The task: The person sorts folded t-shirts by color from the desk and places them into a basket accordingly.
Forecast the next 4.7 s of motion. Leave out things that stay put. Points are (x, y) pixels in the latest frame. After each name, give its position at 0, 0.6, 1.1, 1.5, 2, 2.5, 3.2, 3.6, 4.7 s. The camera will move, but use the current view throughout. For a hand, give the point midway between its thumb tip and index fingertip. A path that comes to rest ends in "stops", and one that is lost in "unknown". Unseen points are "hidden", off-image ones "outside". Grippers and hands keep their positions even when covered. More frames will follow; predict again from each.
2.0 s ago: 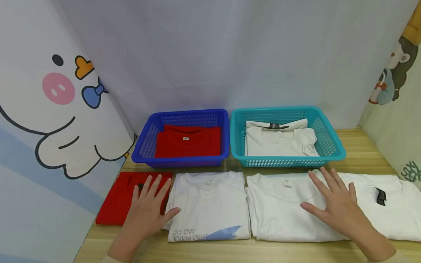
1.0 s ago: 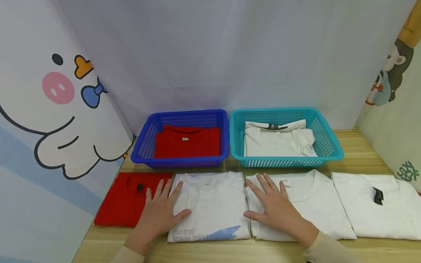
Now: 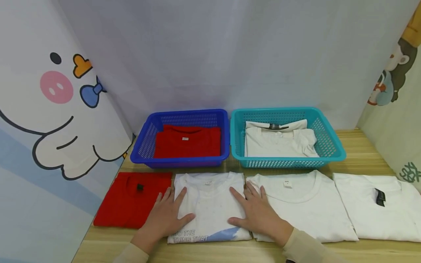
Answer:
white t-shirt with blue print and lettering: (210, 207) (210, 207) (210, 210) (210, 209) (212, 207) (229, 199) (261, 160) (273, 134) (272, 134)
left hand: (190, 197) (187, 195) (188, 196) (185, 195) (184, 192) (197, 188) (226, 152) (240, 128) (245, 127)
right hand: (226, 199) (225, 195) (224, 194) (226, 193) (231, 189) (250, 178) (280, 145) (288, 122) (283, 124)

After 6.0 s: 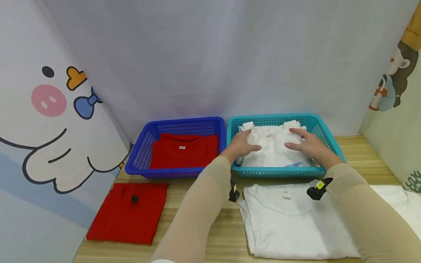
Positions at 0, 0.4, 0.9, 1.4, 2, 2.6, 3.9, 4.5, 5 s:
plain white scoop-neck t-shirt: (298, 220) (298, 220) (298, 220) (298, 220) (298, 220) (298, 220) (265, 219) (247, 217) (247, 216)
left hand: (250, 137) (251, 133) (238, 139) (202, 176) (223, 204) (260, 216) (233, 217) (213, 212) (213, 202)
right hand: (280, 136) (284, 132) (298, 135) (321, 163) (318, 203) (312, 206) (277, 206) (267, 201) (265, 201)

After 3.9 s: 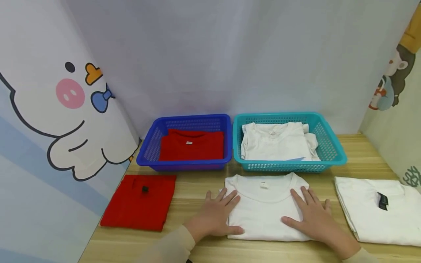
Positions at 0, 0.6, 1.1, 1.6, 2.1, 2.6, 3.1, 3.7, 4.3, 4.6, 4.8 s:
plain white scoop-neck t-shirt: (269, 207) (252, 205) (252, 205) (252, 205) (252, 207) (252, 209) (252, 211) (260, 202) (272, 167) (276, 151) (278, 141)
left hand: (238, 208) (218, 202) (219, 194) (223, 194) (224, 194) (221, 199) (220, 199) (223, 189) (236, 158) (241, 143) (245, 134)
right hand: (280, 199) (270, 193) (269, 194) (267, 194) (268, 193) (267, 195) (269, 196) (280, 189) (294, 158) (295, 143) (296, 133)

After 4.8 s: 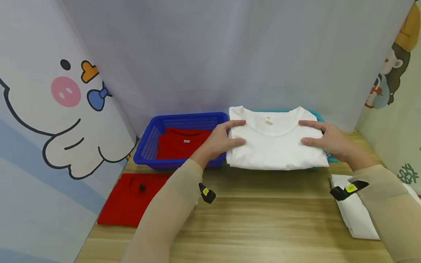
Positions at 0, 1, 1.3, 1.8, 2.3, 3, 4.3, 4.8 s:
left hand: (242, 132) (246, 130) (246, 132) (248, 133) (249, 132) (248, 136) (237, 189) (270, 195)
right hand: (292, 132) (288, 127) (288, 129) (287, 130) (286, 132) (293, 135) (359, 190) (363, 191)

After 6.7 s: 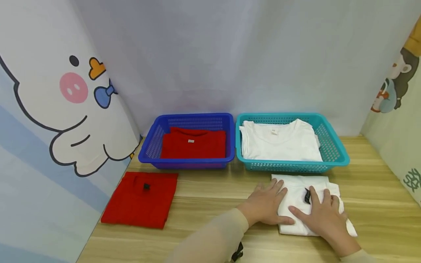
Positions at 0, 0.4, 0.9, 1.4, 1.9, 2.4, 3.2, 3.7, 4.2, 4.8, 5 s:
white t-shirt with black tag: (310, 205) (284, 204) (262, 203) (262, 202) (263, 202) (263, 205) (264, 208) (270, 199) (282, 169) (288, 138) (287, 138)
left hand: (284, 199) (259, 199) (234, 197) (230, 192) (235, 193) (233, 192) (237, 198) (238, 188) (249, 159) (258, 132) (259, 132)
right hand: (294, 193) (269, 192) (252, 193) (272, 190) (270, 190) (268, 194) (268, 199) (275, 191) (287, 162) (293, 132) (292, 131)

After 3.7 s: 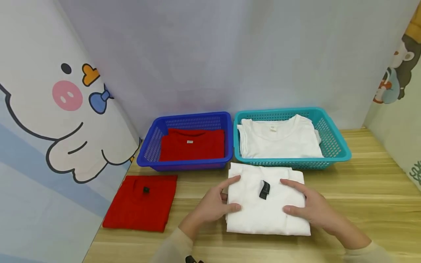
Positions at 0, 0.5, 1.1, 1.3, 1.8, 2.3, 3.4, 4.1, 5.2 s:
white t-shirt with black tag: (267, 200) (278, 169) (284, 136) (285, 136) (283, 134) (282, 138) stops
left hand: (237, 188) (247, 159) (256, 130) (256, 130) (257, 129) (256, 133) (225, 142) (177, 183) (142, 193)
right hand: (275, 190) (286, 160) (291, 129) (291, 128) (289, 127) (286, 131) (295, 139) (250, 182) (176, 202)

